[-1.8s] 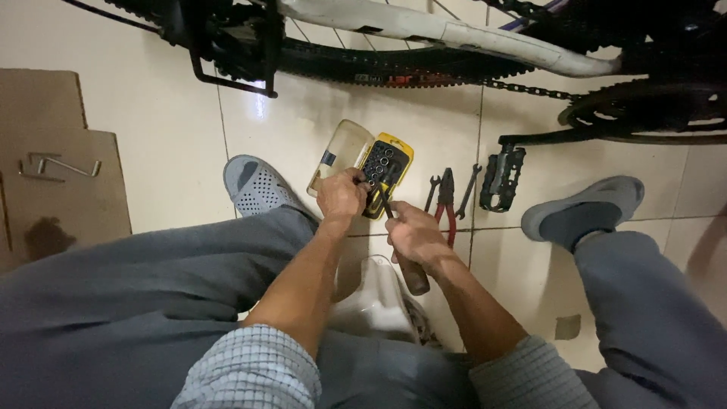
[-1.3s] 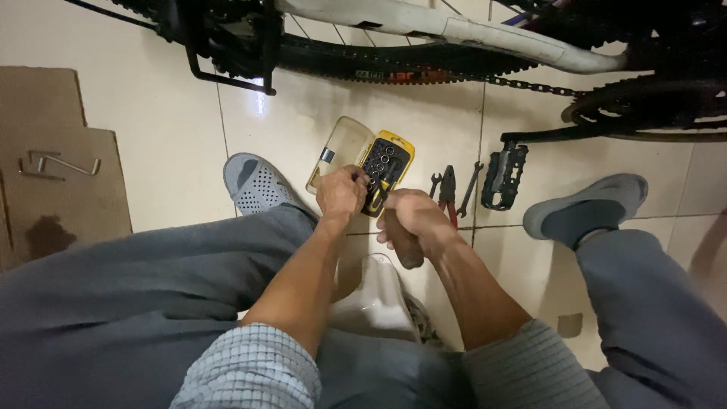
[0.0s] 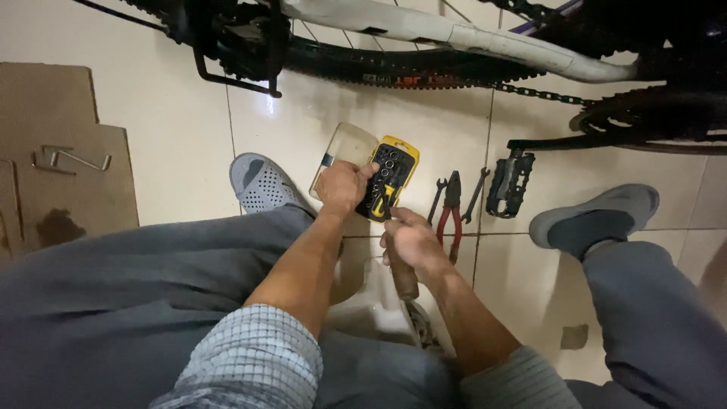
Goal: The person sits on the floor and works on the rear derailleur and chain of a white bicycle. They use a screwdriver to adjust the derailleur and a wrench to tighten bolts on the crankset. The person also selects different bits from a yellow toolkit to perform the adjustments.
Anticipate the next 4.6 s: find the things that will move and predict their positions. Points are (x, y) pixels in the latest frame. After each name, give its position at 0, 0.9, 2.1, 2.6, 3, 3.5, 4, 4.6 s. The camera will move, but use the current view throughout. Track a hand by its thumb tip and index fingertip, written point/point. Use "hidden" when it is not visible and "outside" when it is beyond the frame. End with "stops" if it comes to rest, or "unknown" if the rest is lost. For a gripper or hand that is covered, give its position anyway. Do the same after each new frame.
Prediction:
wooden-handled screwdriver: (396, 249) (395, 246) (391, 236) (399, 245) (400, 247) (407, 248) (419, 245) (409, 258)
yellow toolkit case with clear lid: (373, 174) (371, 179) (374, 180) (371, 180) (372, 181) (368, 178) (366, 197) (366, 197)
small metal socket: hidden hidden hidden hidden hidden hidden (395, 170) (487, 172)
left hand: (376, 168)/(361, 184) (378, 174)/(362, 189) (377, 176)/(362, 191) (375, 174)/(362, 187) (376, 176)/(362, 187) (377, 174)/(366, 192) (396, 173)/(393, 164) (483, 184)/(489, 161)
right hand: (392, 224)/(388, 215) (378, 220)/(390, 189) (371, 203)/(379, 200) (384, 217)/(384, 191) (385, 215)/(384, 190) (394, 219)/(393, 192) (405, 219)/(409, 197) (412, 238)/(414, 232)

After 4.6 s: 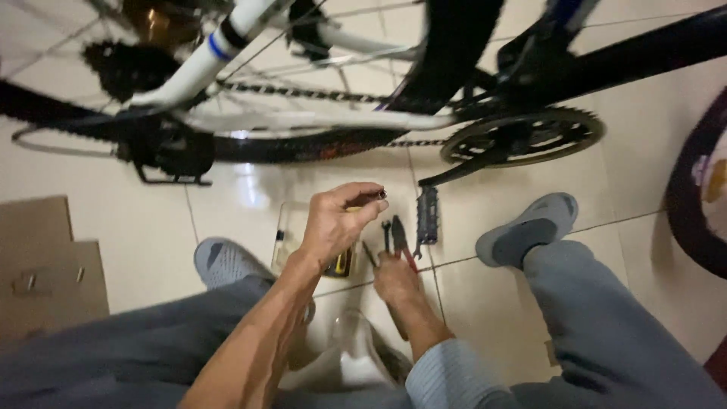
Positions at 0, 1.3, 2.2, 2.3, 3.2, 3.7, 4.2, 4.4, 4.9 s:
wooden-handled screwdriver: (385, 289) (409, 305) stops
small metal socket: (381, 195) (544, 88) (541, 87) (543, 88) (539, 93) (533, 97) (522, 148) (524, 154) (477, 172)
left hand: (380, 205)/(380, 187) (535, 99)/(545, 78) (527, 96)/(553, 75) (527, 97)/(554, 76) (531, 103)/(548, 83) (525, 110)/(539, 82) (513, 151)/(527, 137) (515, 157)/(531, 144) (467, 174)/(480, 166)
right hand: (382, 269)/(384, 263) (418, 316)/(420, 277) (402, 317)/(404, 278) (398, 318)/(400, 281) (397, 320)/(396, 284) (398, 316)/(398, 282) (401, 315)/(401, 281) (399, 317)/(401, 279) (403, 311)/(397, 297)

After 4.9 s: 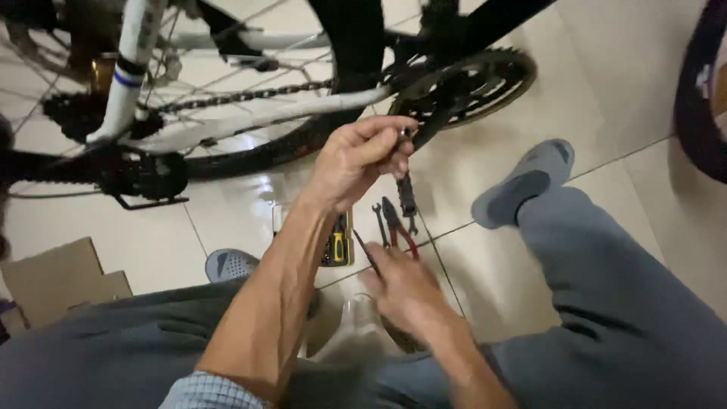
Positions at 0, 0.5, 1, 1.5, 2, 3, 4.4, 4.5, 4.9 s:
small metal socket: (404, 134) (398, 181) (417, 201) (427, 195) (391, 110) (434, 20) hidden hidden hidden
left hand: (392, 138)/(409, 128) (389, 178)/(395, 175) (412, 189)/(419, 191) (416, 186)/(419, 193) (388, 112)/(388, 112) (422, 16)/(427, 20) (316, 219)/(314, 222) (318, 223)/(315, 226) (320, 228)/(316, 227)
right hand: (374, 283)/(369, 271) (408, 218)/(417, 191) (415, 212)/(424, 187) (423, 205)/(427, 187) (425, 203)/(437, 183) (410, 207)/(414, 189) (361, 245)/(367, 236) (359, 247)/(366, 238) (365, 255)/(371, 247)

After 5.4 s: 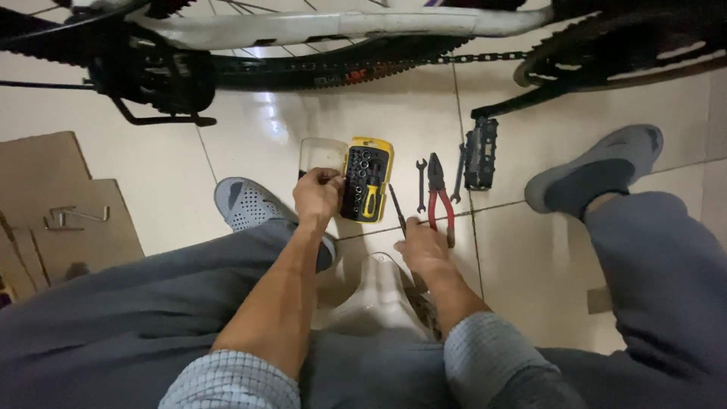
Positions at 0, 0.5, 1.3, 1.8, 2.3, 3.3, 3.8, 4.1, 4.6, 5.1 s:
wooden-handled screwdriver: (408, 236) (415, 233) (383, 236) (374, 226) (384, 242) (394, 261) (399, 262) (403, 258) (429, 238) (421, 243)
small metal socket: hidden (319, 173) (278, 171) stops
left hand: (340, 181)/(337, 178) (329, 180)/(324, 182) (347, 187)/(341, 185) (352, 196)/(346, 178) (354, 199)/(357, 181) (348, 204)/(355, 188) (351, 206)/(357, 194) (350, 205)/(356, 195) (358, 199)/(355, 191) (359, 193)/(355, 190)
right hand: (401, 244)/(414, 227) (406, 224)/(405, 217) (360, 217)/(362, 214) (357, 208)/(368, 208) (365, 227)/(367, 220) (382, 246)/(376, 223) (394, 249)/(386, 220) (389, 246)/(389, 235) (420, 235)/(420, 227) (414, 238)/(417, 231)

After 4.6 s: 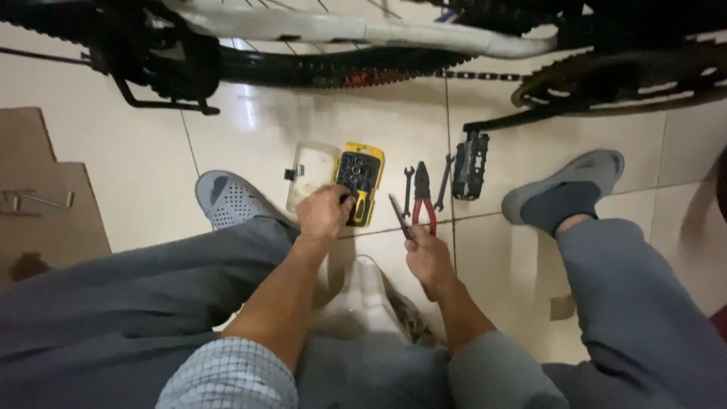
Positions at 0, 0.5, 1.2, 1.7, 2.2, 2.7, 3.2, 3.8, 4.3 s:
wooden-handled screwdriver: (413, 247) (404, 250) (403, 249) (395, 253) (385, 245) (389, 255) (391, 242) (389, 250) (412, 245)
left hand: (348, 204)/(346, 196) (349, 198)/(345, 194) (353, 202)/(360, 181) (359, 203)/(362, 189) (354, 204)/(363, 189) (356, 205)/(363, 194) (356, 207)/(361, 196) (359, 210)/(365, 195) (351, 203)/(353, 200)
right hand: (406, 244)/(406, 236) (398, 245)/(401, 239) (390, 220)/(384, 212) (382, 227)/(376, 219) (369, 221)/(367, 212) (378, 246)/(373, 228) (371, 225)/(369, 216) (384, 241)/(376, 221) (397, 235)/(394, 227)

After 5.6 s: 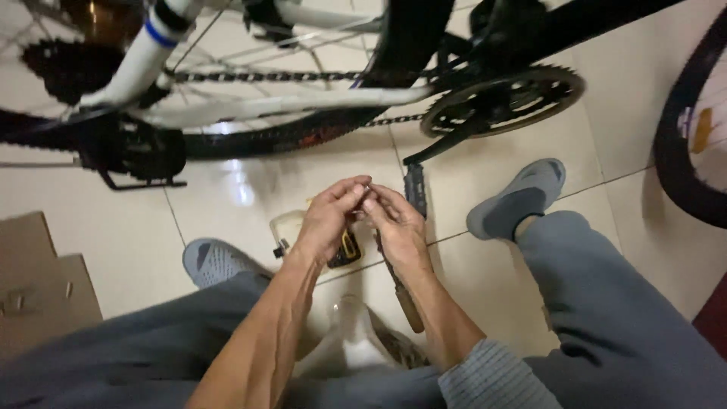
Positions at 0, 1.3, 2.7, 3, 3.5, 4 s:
small metal socket: (367, 187) (495, 23) (486, 28) (481, 34) (474, 43) (502, 24)
left hand: (360, 188)/(366, 180) (489, 33)/(489, 14) (485, 22)/(475, 25) (474, 26)/(470, 31) (465, 45)/(460, 28) (493, 23)/(496, 19)
right hand: (367, 203)/(369, 188) (470, 271)/(490, 228) (452, 278)/(455, 239) stops

